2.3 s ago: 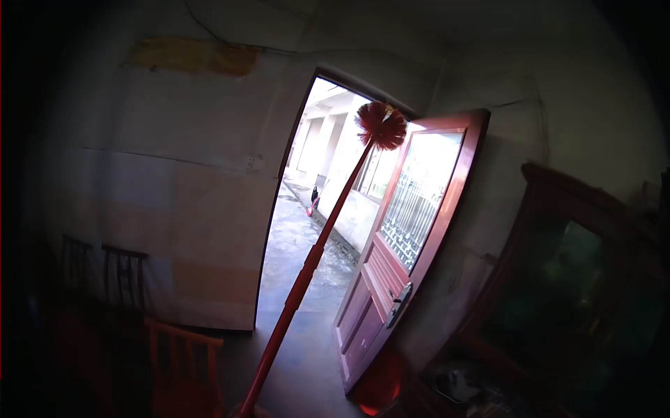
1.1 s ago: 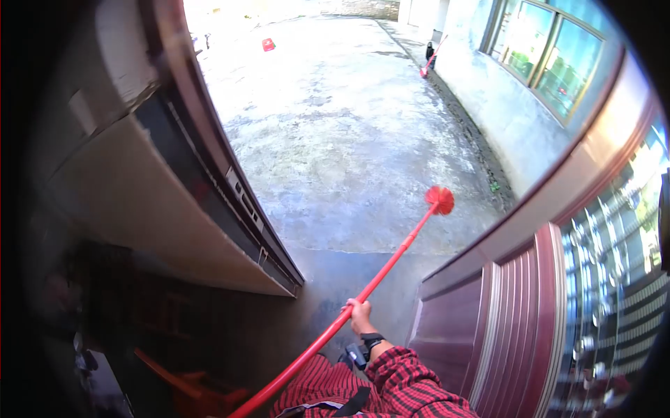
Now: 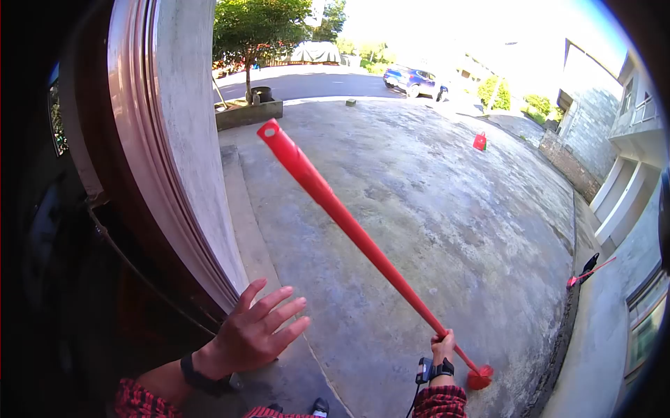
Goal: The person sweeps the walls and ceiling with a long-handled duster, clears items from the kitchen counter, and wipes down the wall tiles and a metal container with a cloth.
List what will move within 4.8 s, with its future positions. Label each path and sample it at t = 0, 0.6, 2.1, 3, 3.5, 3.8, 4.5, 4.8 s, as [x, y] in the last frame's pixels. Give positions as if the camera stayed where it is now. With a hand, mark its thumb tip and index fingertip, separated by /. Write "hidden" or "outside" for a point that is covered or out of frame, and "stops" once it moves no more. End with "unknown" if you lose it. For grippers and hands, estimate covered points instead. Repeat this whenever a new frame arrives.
red long-handled duster: [398, 282] [306, 164] hidden hidden hidden hidden hidden hidden
left hand: [289, 333]/[299, 324] [207, 371]/[206, 365] unknown
right hand: [447, 328]/[445, 331] [352, 220]/[346, 222] unknown

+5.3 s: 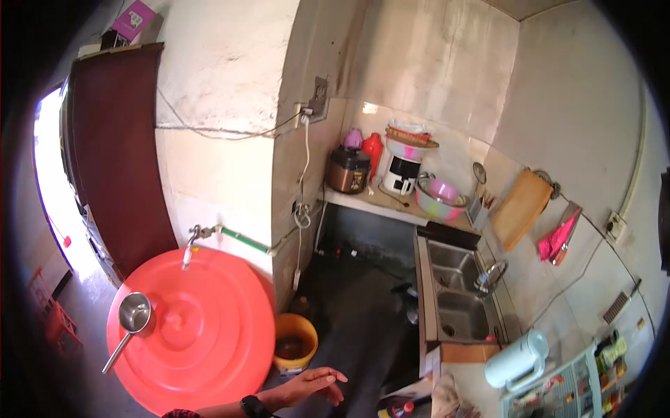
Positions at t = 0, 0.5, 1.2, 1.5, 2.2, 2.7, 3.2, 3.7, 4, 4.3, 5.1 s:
beige cloth with blue print: [450, 397] [423, 310] [382, 218] [387, 204] [411, 188] [406, 194] [399, 198] [416, 206] [421, 217] [422, 224] [434, 233]
stack of metal basins with pink bowl: [441, 196] [441, 196] [441, 196] [441, 196] [438, 196] [438, 203] [440, 214] [452, 230] [451, 248] [445, 260] [458, 269]
left hand: [332, 378]/[345, 382] [412, 307]/[412, 288] [379, 216]/[382, 218] [385, 190]/[392, 194] [411, 178]/[416, 182] [412, 184]/[414, 189] [408, 186]/[410, 193] [428, 199]/[428, 200] [433, 212]/[434, 215] [434, 221]/[434, 225] [440, 230]/[439, 234]
right hand: [456, 417]/[475, 407] [436, 327]/[431, 324] [391, 218]/[392, 214] [414, 207]/[412, 209] [454, 204]/[461, 215] [456, 211]/[458, 213] [456, 221]/[460, 226] [461, 237]/[465, 245] [450, 256]/[455, 264] [444, 266]/[447, 273] [458, 276]/[464, 283]

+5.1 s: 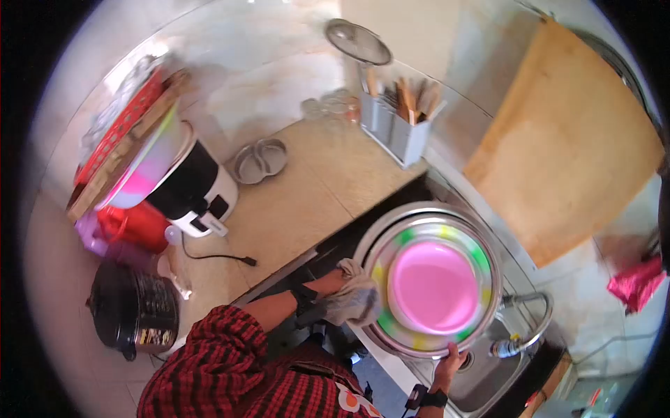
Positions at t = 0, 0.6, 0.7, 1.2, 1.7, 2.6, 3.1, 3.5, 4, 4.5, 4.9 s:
beige cloth with blue print: [352, 297] [251, 294] [232, 293] [143, 277] [104, 249] [112, 235] [122, 236] [121, 240] [125, 266] [123, 302] [124, 335]
stack of metal basins with pink bowl: [429, 282] [273, 173] stops
stacked red basket, bamboo tray and basin: [128, 146] [128, 146] [128, 146] [128, 146] [127, 144] [130, 138] [128, 142] [122, 133] [132, 140] [121, 229] outside

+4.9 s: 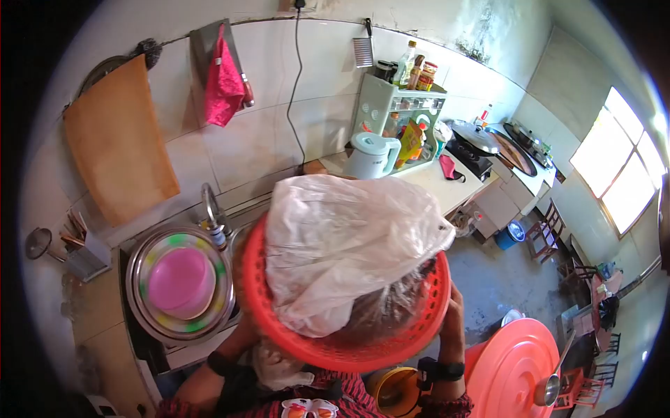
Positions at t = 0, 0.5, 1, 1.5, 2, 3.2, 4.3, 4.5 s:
beige cloth with blue print: [278, 368] [397, 268] [404, 232] [316, 265] [169, 376] hidden hidden hidden
stacked red basket, bamboo tray and basin: [348, 274] [435, 216] [435, 182] hidden hidden hidden hidden hidden
left hand: [278, 320]/[279, 305] [398, 238]/[397, 225] [401, 207]/[401, 207] [285, 231]/[296, 233] [145, 378]/[155, 373] unknown
right hand: [437, 295]/[434, 270] [484, 237]/[481, 226] [476, 202]/[473, 197] [336, 233]/[328, 223] [144, 346]/[138, 334] unknown

